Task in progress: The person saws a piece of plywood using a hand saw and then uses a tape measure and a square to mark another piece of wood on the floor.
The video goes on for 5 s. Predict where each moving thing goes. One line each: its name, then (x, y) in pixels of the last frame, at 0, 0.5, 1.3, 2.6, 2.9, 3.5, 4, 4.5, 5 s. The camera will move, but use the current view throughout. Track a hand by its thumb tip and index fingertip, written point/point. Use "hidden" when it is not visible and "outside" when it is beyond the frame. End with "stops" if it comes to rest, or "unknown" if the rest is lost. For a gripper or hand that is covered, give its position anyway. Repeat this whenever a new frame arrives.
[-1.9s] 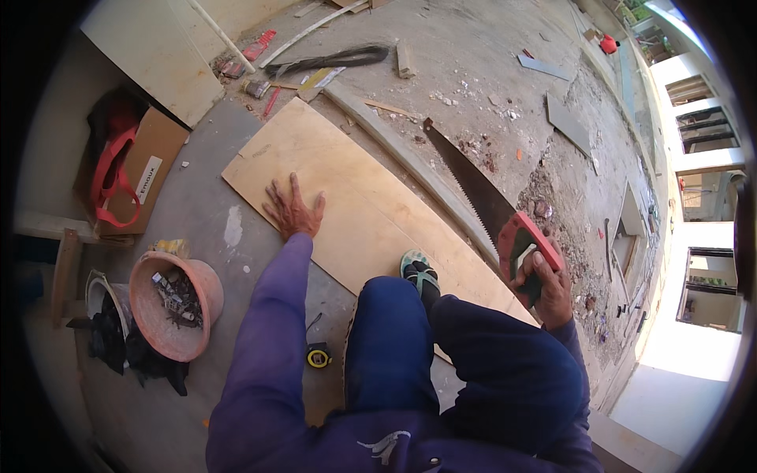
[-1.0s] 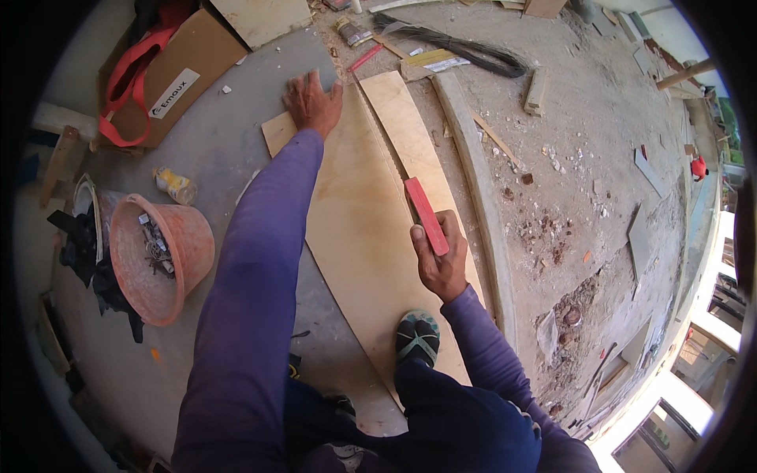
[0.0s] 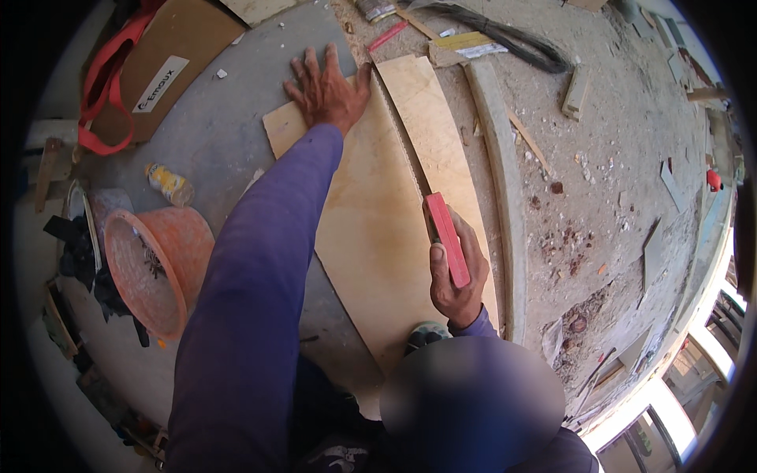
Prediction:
hand saw with red handle: (423, 184) (414, 168) (417, 165) (430, 207) (399, 119) (425, 199) (427, 206) (430, 216) (435, 230)
left hand: (366, 68)/(327, 44) (370, 170)/(345, 130) stops
right hand: (432, 246)/(448, 207) (417, 226)/(432, 193) (428, 216)/(439, 190) (437, 253)/(447, 227) (402, 158)/(412, 146) (432, 254)/(444, 227) (436, 259)/(446, 232) (439, 273)/(450, 250) (446, 287)/(455, 259)

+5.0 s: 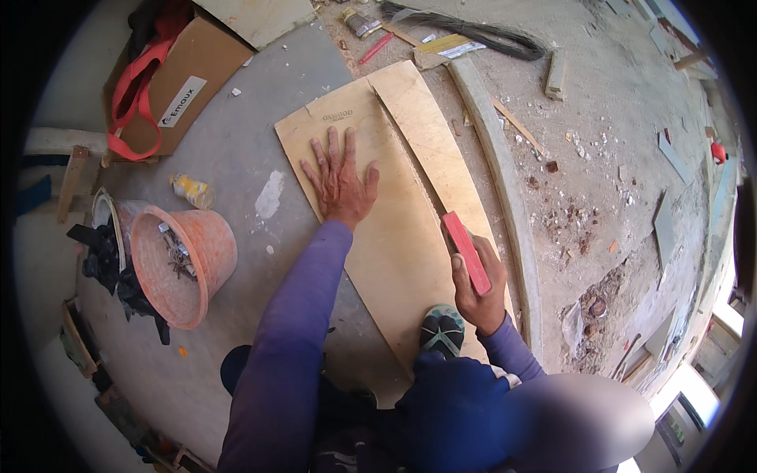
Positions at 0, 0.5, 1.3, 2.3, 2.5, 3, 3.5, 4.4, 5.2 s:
hand saw with red handle: (439, 203) (437, 203) (411, 139) (423, 167) (452, 224) (450, 224) (450, 224) (424, 163) (424, 162)
right hand: (454, 255)/(460, 229) (454, 253)/(459, 229) (418, 178)/(427, 164) (434, 213)/(442, 195) (463, 271)/(470, 249) (463, 276)/(472, 252) (464, 280)/(473, 257) (430, 200)/(437, 188) (431, 201)/(435, 172)

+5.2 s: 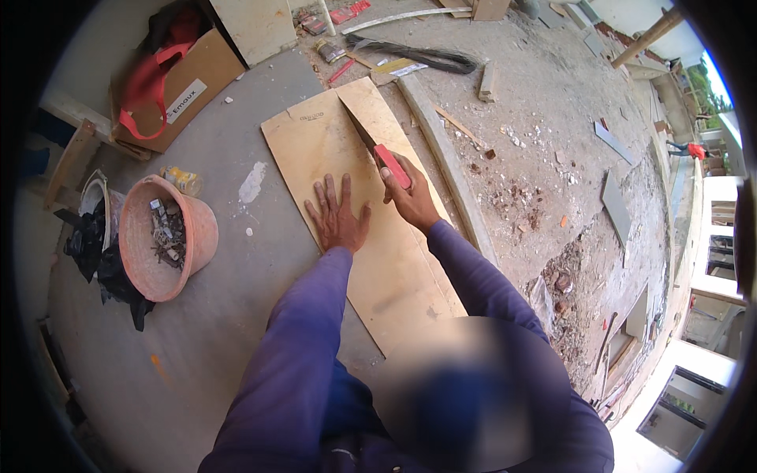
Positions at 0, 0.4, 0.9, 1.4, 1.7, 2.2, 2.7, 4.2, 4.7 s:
hand saw with red handle: (374, 145) (407, 211) (412, 217) (402, 202) (393, 173) (403, 189) (406, 196) (414, 215) (416, 221)
right hand: (381, 172)/(384, 156) (426, 246)/(424, 230) (432, 255)/(433, 239) (416, 235)/(418, 221) (403, 199)/(408, 193) (414, 219)/(418, 208) (417, 229)/(421, 218) (424, 247)/(428, 234) (427, 252)/(431, 241)

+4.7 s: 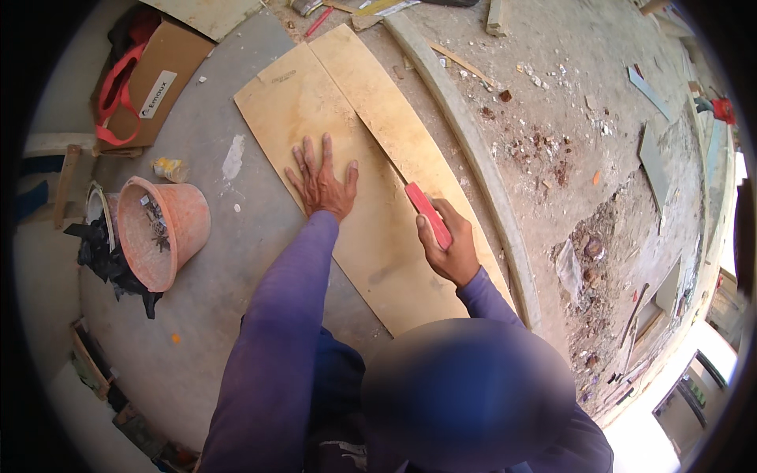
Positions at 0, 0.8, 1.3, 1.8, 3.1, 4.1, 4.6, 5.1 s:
hand saw with red handle: (405, 181) (394, 173) (388, 170) (417, 203) (452, 277) (458, 287) stops
right hand: (418, 219)/(424, 204) (407, 206)/(411, 192) (397, 198)/(405, 188) (435, 244)/(438, 229) (467, 315)/(470, 297) (469, 318)/(473, 300) (471, 320)/(474, 303) (475, 325)/(480, 308)

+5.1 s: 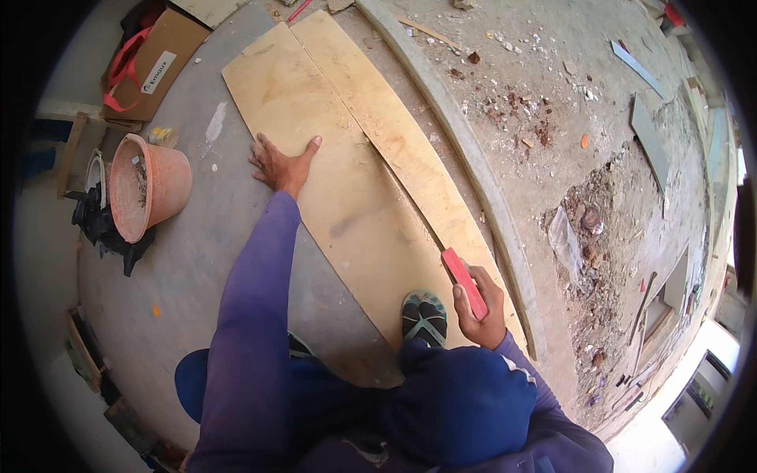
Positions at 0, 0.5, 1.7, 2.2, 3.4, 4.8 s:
hand saw with red handle: (435, 239) (433, 241) (440, 247) (449, 261) (419, 207) (466, 291)
right hand: (451, 283)/(456, 263) (448, 287)/(454, 265) (453, 287)/(458, 270) (461, 302)/(467, 282) (430, 254)/(438, 239) (477, 330)/(484, 316)

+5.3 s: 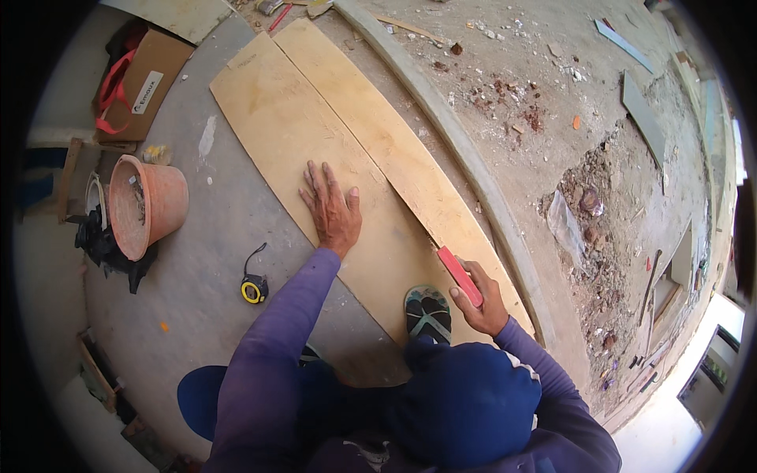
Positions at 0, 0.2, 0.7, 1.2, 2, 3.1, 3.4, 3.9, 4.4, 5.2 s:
hand saw with red handle: (435, 242) (439, 251) (446, 262) (437, 244) (437, 241) (481, 321) (455, 269) (460, 278) (452, 272) (497, 339)
left hand: (355, 188)/(322, 164) (383, 222)/(355, 191) (391, 230)/(365, 196) (384, 224)/(356, 195) (394, 235)/(370, 206) unknown
right hand: (452, 289)/(456, 262) (455, 294)/(460, 265) (460, 303)/(466, 272) (450, 282)/(453, 257) (449, 276)/(449, 255) (496, 352)/(498, 332) (470, 306)/(472, 288) (476, 315)/(479, 299) (464, 298)/(465, 285) (506, 363)/(508, 344)

